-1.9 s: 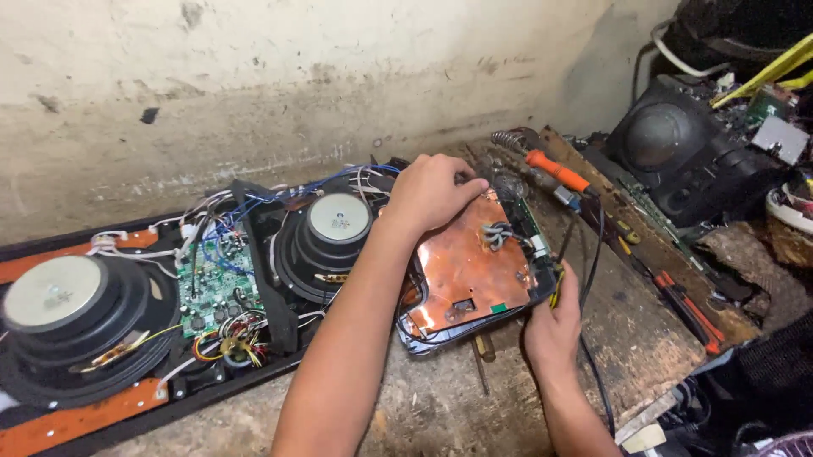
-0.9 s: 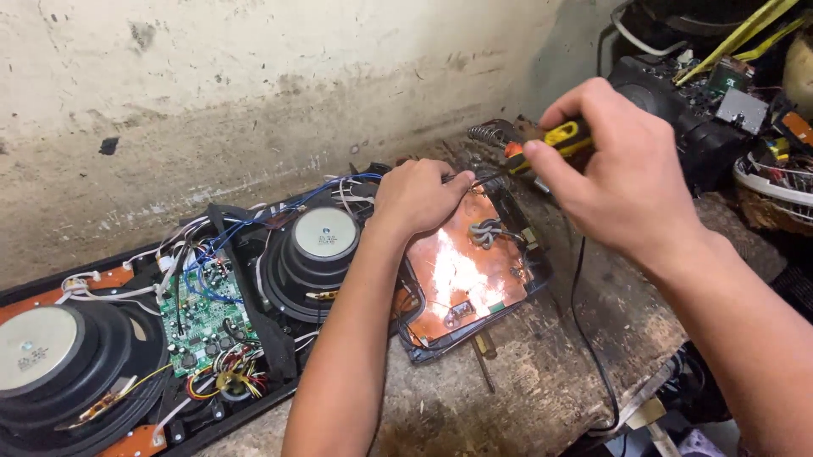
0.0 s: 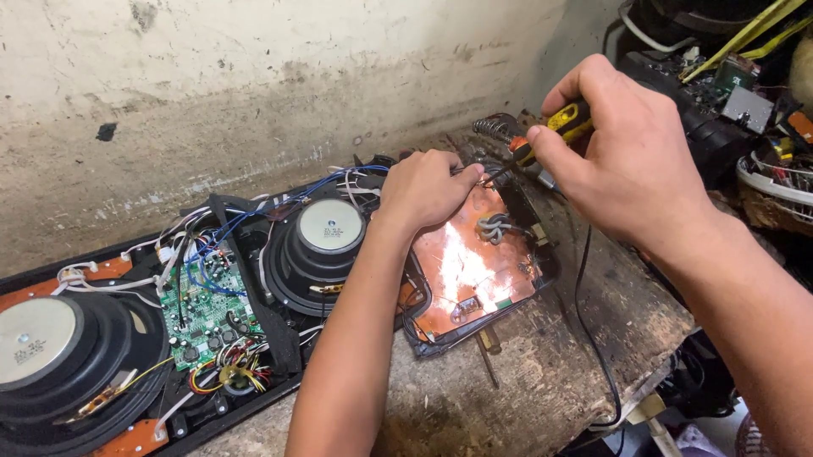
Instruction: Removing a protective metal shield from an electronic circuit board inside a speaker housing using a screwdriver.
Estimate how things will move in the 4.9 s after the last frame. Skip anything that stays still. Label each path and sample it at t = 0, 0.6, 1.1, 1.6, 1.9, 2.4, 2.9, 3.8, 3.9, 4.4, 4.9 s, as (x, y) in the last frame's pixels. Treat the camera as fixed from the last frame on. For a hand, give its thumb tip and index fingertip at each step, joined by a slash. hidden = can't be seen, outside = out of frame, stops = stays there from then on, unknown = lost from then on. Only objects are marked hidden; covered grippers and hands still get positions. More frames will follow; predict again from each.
yellow and black screwdriver: (544, 136) (505, 151) (513, 148) (513, 144) hidden hidden hidden (539, 116) (527, 127) (537, 121) (532, 123)
copper-shielded circuit board panel: (473, 263) (469, 269) (469, 268) (465, 271) stops
small green connector board: (525, 213) (522, 226) (525, 225) (519, 232) (522, 232) (522, 233) (523, 235) hidden hidden hidden hidden
left hand: (479, 166)/(450, 197) (483, 173)/(447, 207) (485, 171)/(444, 205) (493, 174)/(438, 203) (486, 183)/(450, 209) (477, 190)/(454, 202) (480, 184)/(447, 207) (468, 191)/(450, 207) (460, 195)/(446, 198) (462, 189)/(452, 198) (461, 184)/(454, 198)
right hand: (540, 132)/(560, 113) (480, 116)/(537, 124) (497, 119)/(556, 114) (506, 160)/(504, 155) (493, 174)/(553, 149) (495, 163)/(451, 170) (485, 182)/(513, 175) (475, 197)/(507, 172) (479, 193)/(505, 189) (494, 188)/(512, 181) (477, 189)/(488, 188)

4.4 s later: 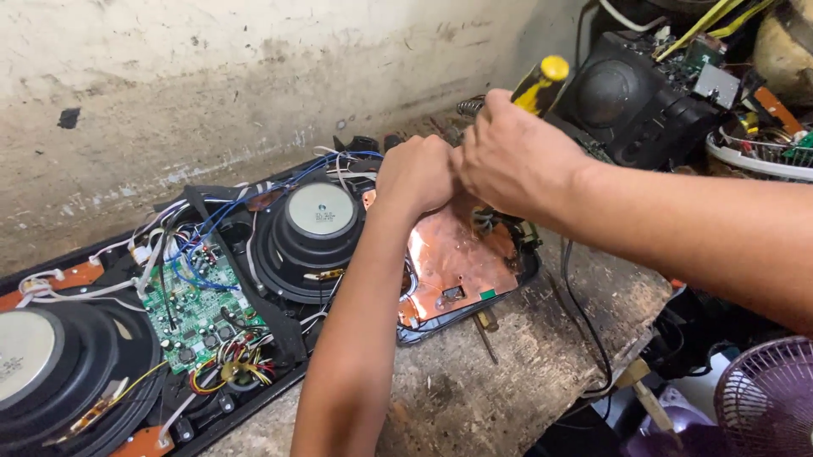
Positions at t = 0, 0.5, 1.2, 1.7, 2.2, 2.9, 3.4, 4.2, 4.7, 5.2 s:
yellow and black screwdriver: (531, 94) (526, 96) (607, 96) (575, 166) (573, 162) (628, 239) (479, 431) (441, 409) (711, 212) (631, 227)
left hand: (454, 168)/(443, 177) (453, 163)/(445, 177) (469, 160)/(448, 186) (445, 150)/(452, 155) (445, 149)/(452, 151) (475, 140)/(478, 113) outside/(438, 430) outside (525, 299)/(526, 301) (525, 271)/(516, 258)
right hand: (489, 164)/(506, 156) (472, 165)/(482, 164) (508, 138)/(505, 140) (477, 172)/(489, 174) (483, 176)/(490, 170) (577, 247)/(578, 239) (442, 344)/(442, 345) (423, 424)/(415, 386) (695, 216)/(732, 182) (627, 225)/(656, 200)

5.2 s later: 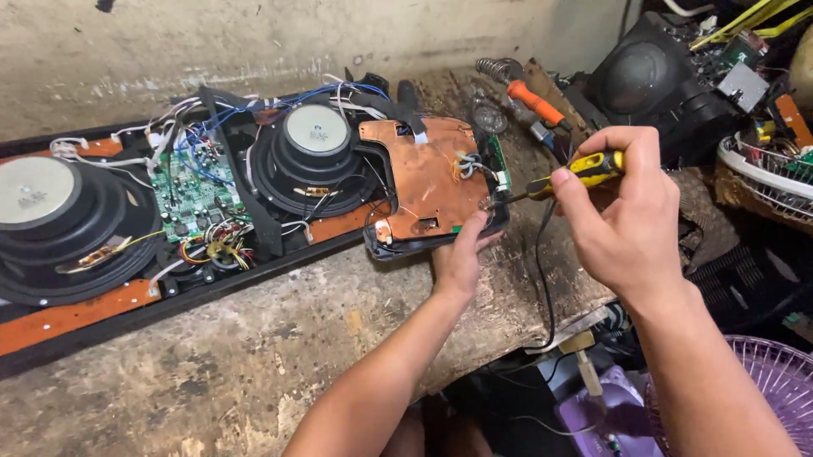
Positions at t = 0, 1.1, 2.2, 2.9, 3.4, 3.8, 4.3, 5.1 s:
yellow and black screwdriver: (565, 175) (532, 175) (508, 201) (558, 167) (596, 141) (570, 132) (596, 164) (576, 154)
small green connector board: (498, 163) (493, 169) (495, 170) (500, 161) (493, 147) (491, 148) stops
left hand: (486, 215)/(486, 207) (483, 221)/(470, 207) (487, 222)/(488, 231) (498, 213)/(482, 209) (496, 216)/(477, 207) (496, 215)/(484, 202) (497, 218)/(481, 199) (497, 222)/(487, 209)
right hand: (562, 174)/(590, 154) (514, 167)/(542, 182) (505, 199)/(564, 195) (551, 191)/(547, 187) (526, 201)/(523, 193) (502, 185)/(518, 186) (506, 205)/(513, 204) (506, 199)/(518, 201)

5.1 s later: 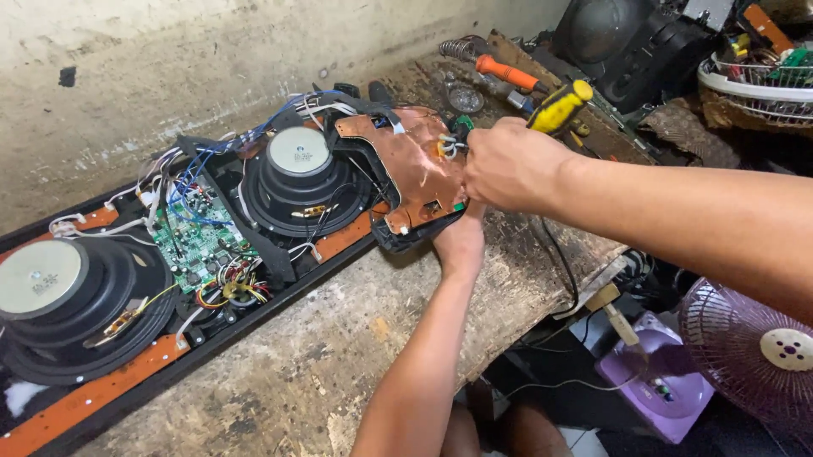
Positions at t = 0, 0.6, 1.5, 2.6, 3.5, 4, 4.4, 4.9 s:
yellow and black screwdriver: (551, 114) (565, 113) (535, 104) (565, 132) (570, 157) (555, 179) (471, 256) (383, 338)
left hand: (490, 199)/(478, 188) (494, 197)/(460, 175) (497, 198)/(461, 174) (496, 200)/(478, 187) (489, 199)/(476, 188) (491, 186)/(476, 201) (441, 296)/(445, 292) outside
right hand: (494, 174)/(506, 173) (498, 177)/(516, 184) (483, 177)/(474, 173) (491, 191)/(490, 177) (491, 195)/(486, 179) (527, 177)/(531, 167) (452, 301)/(443, 290) (342, 337)/(350, 331)

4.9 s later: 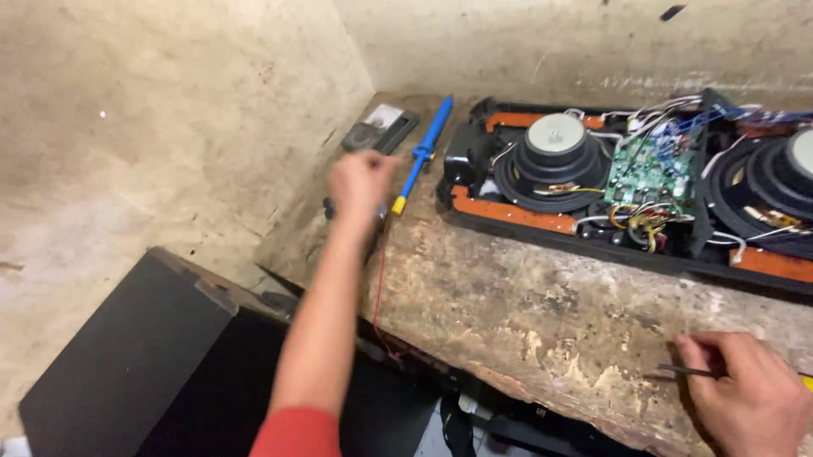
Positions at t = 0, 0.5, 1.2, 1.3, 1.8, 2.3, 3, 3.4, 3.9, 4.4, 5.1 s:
yellow and black screwdriver: (724, 374) (806, 393) outside outside outside outside outside outside outside outside hidden
left hand: (396, 159)/(389, 164) (332, 207)/(324, 206) outside outside outside outside outside outside outside stops
right hand: (684, 333)/(696, 337) (679, 342)/(693, 349) outside outside outside outside outside outside outside outside outside

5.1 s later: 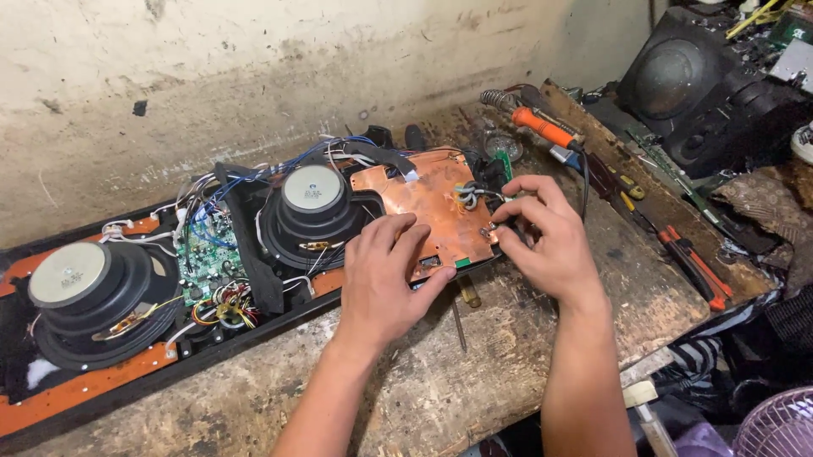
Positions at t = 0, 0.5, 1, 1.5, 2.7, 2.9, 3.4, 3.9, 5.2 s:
copper-shielded circuit board panel: (437, 209) (435, 210) (435, 207) (436, 208) (437, 209) (436, 208) (438, 206) (435, 216) (414, 207)
small green connector board: (503, 170) (504, 173) (502, 171) (506, 171) (506, 170) (506, 170) (509, 170) (501, 191) (482, 176)
left hand: (451, 272)/(426, 231) (451, 273)/(426, 232) (452, 271)/(427, 232) (452, 272)/(429, 236) (453, 270)/(433, 238) (455, 270)/(434, 237) (454, 269)/(431, 236) (398, 257)/(393, 220) (417, 278)/(376, 266)
right hand: (503, 224)/(496, 216) (511, 228)/(498, 218) (516, 224)/(495, 225) (505, 219)/(497, 221) (499, 231)/(498, 213) (516, 224)/(506, 214) (510, 227)/(497, 214) (500, 245)/(497, 238) (485, 235)/(474, 228)

